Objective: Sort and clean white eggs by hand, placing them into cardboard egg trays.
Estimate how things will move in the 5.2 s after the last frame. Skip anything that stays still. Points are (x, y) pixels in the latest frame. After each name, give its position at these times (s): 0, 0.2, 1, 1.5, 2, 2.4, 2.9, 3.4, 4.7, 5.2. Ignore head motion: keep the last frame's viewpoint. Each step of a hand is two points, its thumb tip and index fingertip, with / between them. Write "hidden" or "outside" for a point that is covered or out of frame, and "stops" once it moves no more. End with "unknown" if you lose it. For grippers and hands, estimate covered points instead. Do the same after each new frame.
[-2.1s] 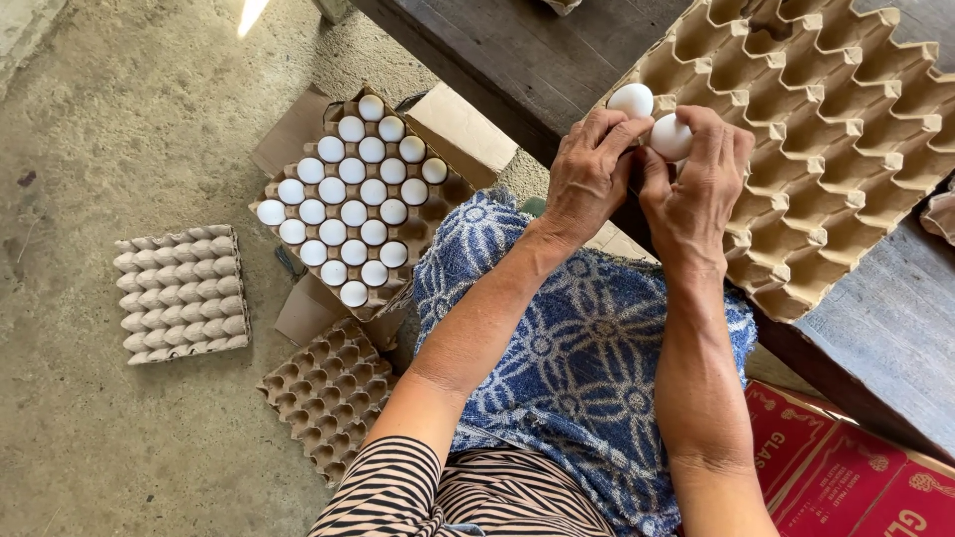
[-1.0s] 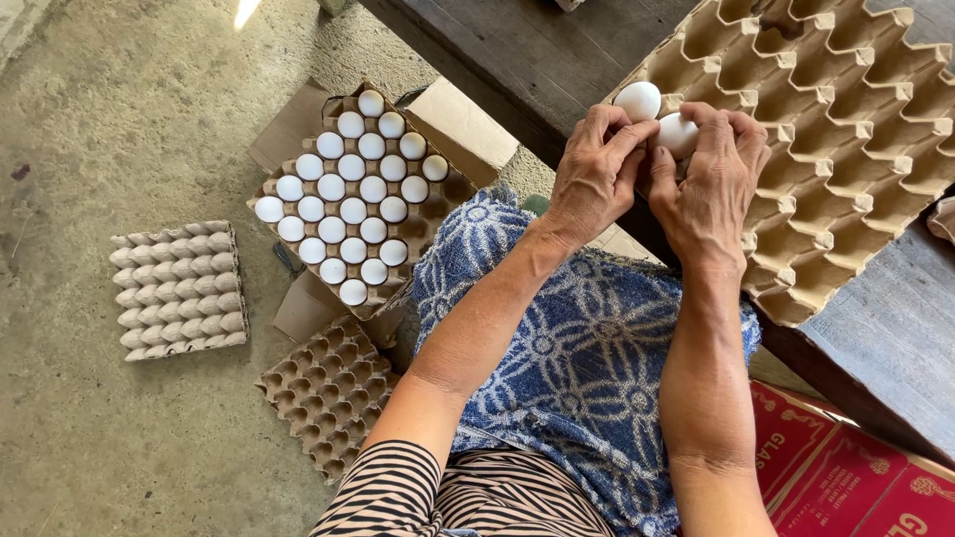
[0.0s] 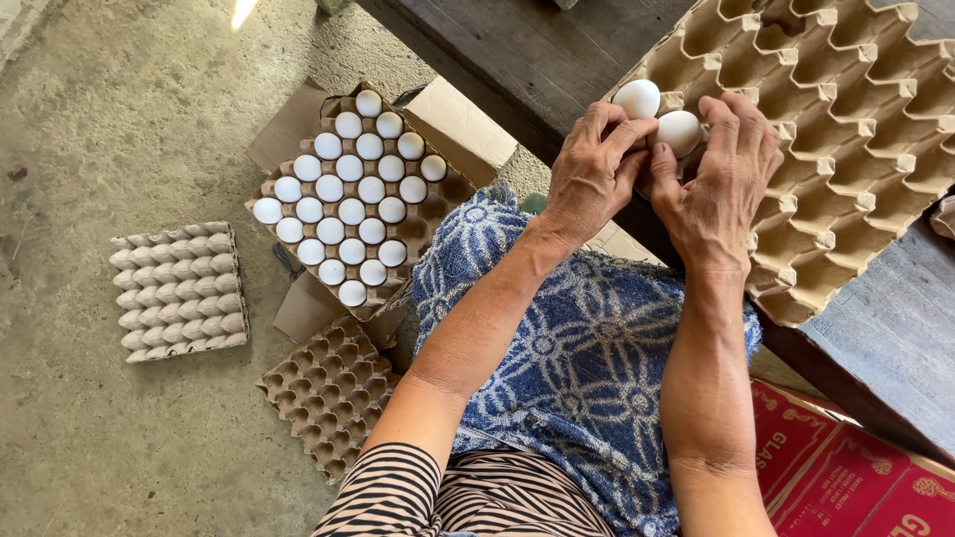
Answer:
left hand: (650, 156)/(655, 123) (651, 156)/(656, 126) (650, 155)/(651, 130) (652, 155)/(655, 127) (650, 155)/(651, 125) (649, 158)/(650, 127) (646, 156)/(649, 125) (646, 158)/(647, 125) (567, 175)/(567, 149) (400, 231)/(374, 205)
right hand: (661, 152)/(699, 109) (664, 154)/(704, 118) (660, 153)/(700, 115) (660, 147)/(700, 118) (656, 154)/(704, 114) (663, 158)/(698, 119) (655, 154)/(694, 122) (653, 164)/(704, 116) (572, 169)/(578, 141) (486, 196)/(485, 177)

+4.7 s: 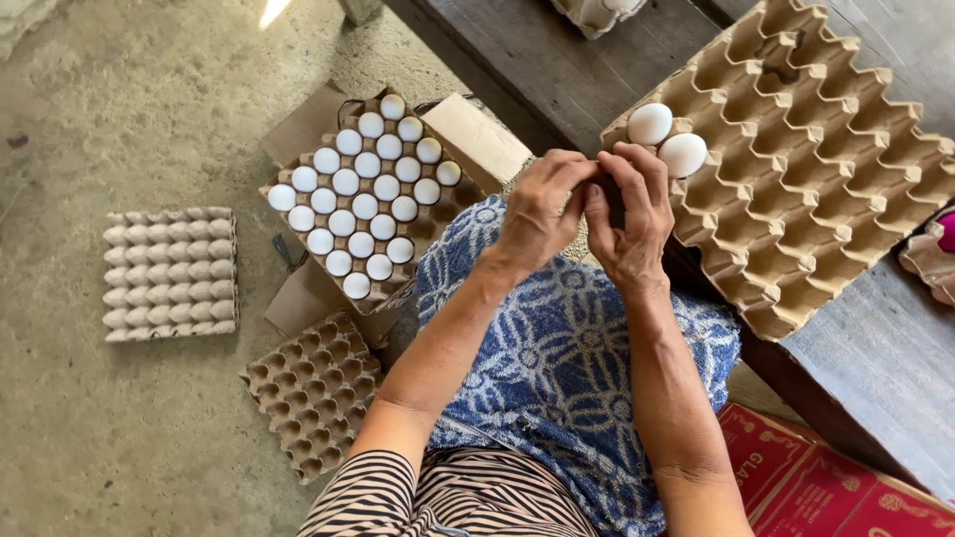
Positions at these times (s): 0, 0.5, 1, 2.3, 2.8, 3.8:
white egg: (404, 209) (404, 209) (404, 209) hidden (421, 182) (548, 181)
left hand: (588, 188)/(591, 164) (410, 233)/(386, 205) (413, 240)/(394, 213) (408, 222)/(407, 202) (400, 169)/(415, 162) (532, 150)/(530, 128)
right hand: (598, 181)/(607, 154) (510, 200)/(511, 182) (486, 208)/(481, 199) (490, 209)/(486, 203) (489, 211)/(486, 197) (527, 182)/(556, 141)

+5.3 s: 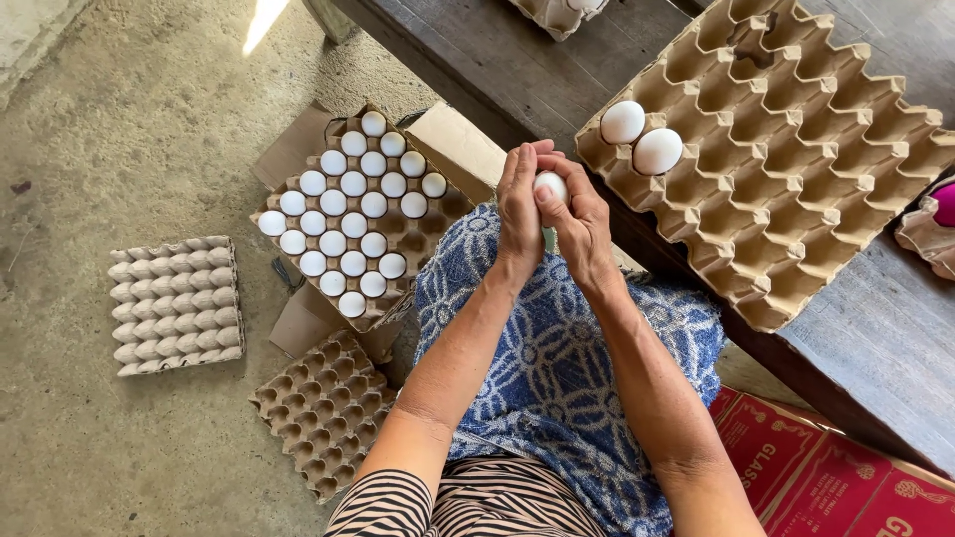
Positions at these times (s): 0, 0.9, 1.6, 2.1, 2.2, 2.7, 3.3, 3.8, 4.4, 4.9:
white egg: (549, 188) (552, 192) (539, 199) (540, 190) (533, 190) (569, 171) (659, 164) (714, 174) (687, 180) (684, 180)
left hand: (518, 151)/(556, 150) (540, 153)/(554, 152) (527, 151)/(555, 144) (531, 147)/(557, 144) (519, 143)/(548, 139) (537, 147)/(571, 118) (602, 176)/(613, 152) (641, 182)/(653, 162) (652, 183)/(667, 154) (658, 183)/(676, 145)
right hand: (539, 189)/(536, 160) (537, 196)/(549, 159) (548, 191)/(535, 169) (542, 189)/(543, 168) (527, 207)/(536, 162) (548, 195)/(573, 144) (633, 184)/(676, 141) (699, 174)/(754, 145) (671, 193)/(707, 155) (668, 190)/(704, 162)

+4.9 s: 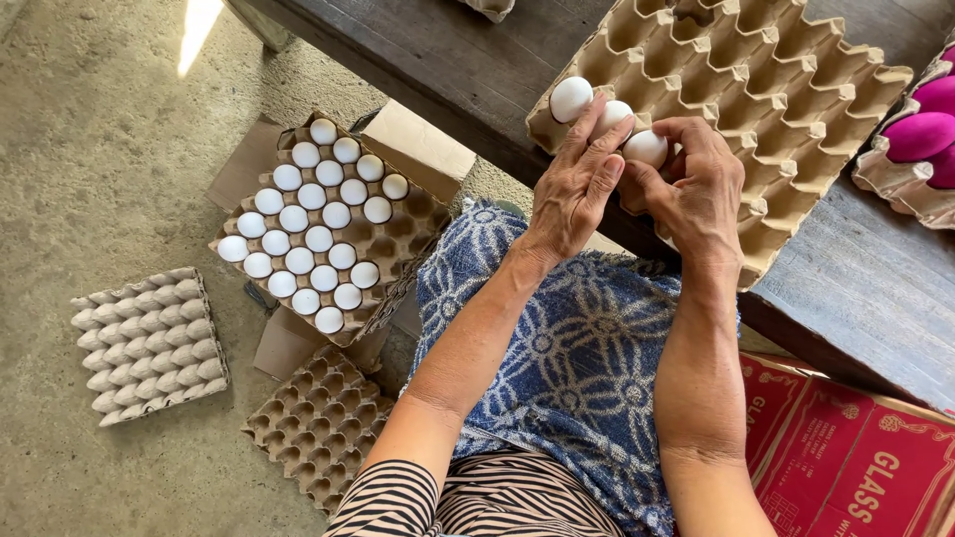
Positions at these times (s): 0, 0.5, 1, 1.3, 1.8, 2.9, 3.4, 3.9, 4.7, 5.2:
white egg: (645, 149) (649, 145) (648, 149) (648, 152) (635, 150) (639, 149) (650, 125) stops
left hand: (614, 159)/(629, 116) (623, 163)/(639, 125) (621, 163)/(635, 124) (616, 159)/(623, 115) (616, 161)/(619, 112) (608, 165)/(608, 112) (542, 171)/(539, 125) (340, 242)/(330, 224) (359, 281)/(350, 261) (367, 275)/(354, 261)
right hand: (628, 163)/(660, 129) (630, 160)/(659, 127) (633, 150)/(659, 126) (631, 146)/(654, 112) (603, 145)/(635, 117) (613, 146)/(641, 99) (553, 162)/(559, 153) (478, 199)/(483, 196) (355, 277)/(349, 253) (360, 286)/(351, 260)

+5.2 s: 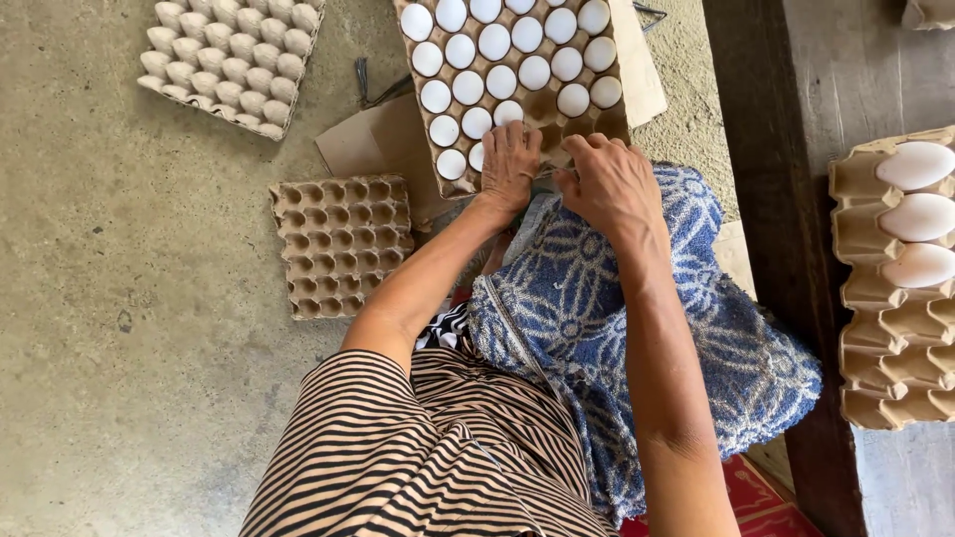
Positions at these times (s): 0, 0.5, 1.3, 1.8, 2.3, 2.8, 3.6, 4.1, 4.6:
cracked white egg: (529, 154) (529, 154) (529, 154) (519, 145) (522, 148) (523, 151) (564, 122) (549, 143) (550, 144)
left hand: (523, 158)/(528, 136) (509, 155)/(528, 130) (446, 130)/(441, 127) (448, 138)/(455, 151) (449, 138)/(454, 160) (448, 139)/(452, 162) (442, 141)/(446, 162) (504, 165)/(486, 149) (552, 172)/(532, 122)
right hand: (560, 177)/(571, 146) (565, 177)/(577, 146) (557, 144)/(550, 125) (527, 171)/(515, 131) (529, 162)/(518, 130) (532, 164)/(521, 129) (555, 124)/(579, 100) (547, 139)/(555, 142) (559, 135)/(556, 148)

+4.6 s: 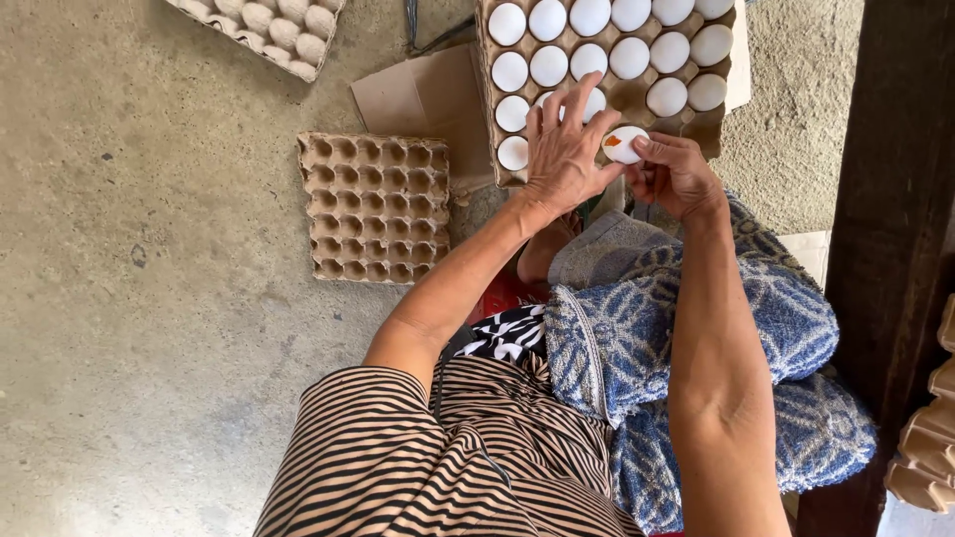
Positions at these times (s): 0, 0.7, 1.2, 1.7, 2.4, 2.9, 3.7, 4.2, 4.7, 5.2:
cracked white egg: (625, 145) (620, 141) (612, 125) (591, 105) (583, 112) (595, 119) (651, 128) (669, 140) (697, 148) (704, 145)
left hand: (620, 175)/(610, 117) (617, 165)/(610, 124) (607, 145)/(600, 105) (583, 124)/(578, 83) (570, 132)/(573, 89) (583, 137)/(588, 99) (634, 159)/(663, 113) (650, 160)/(681, 117) (670, 171)/(707, 122) (680, 165)/(723, 118)
right hand: (638, 136)/(628, 149) (641, 128)/(627, 144) (656, 123)/(644, 113) (661, 127)/(658, 109) (645, 150)/(643, 132) (616, 159)/(640, 115) (651, 166)/(699, 127) (653, 182)/(709, 141) (680, 184)/(739, 148) (688, 205)/(746, 176)

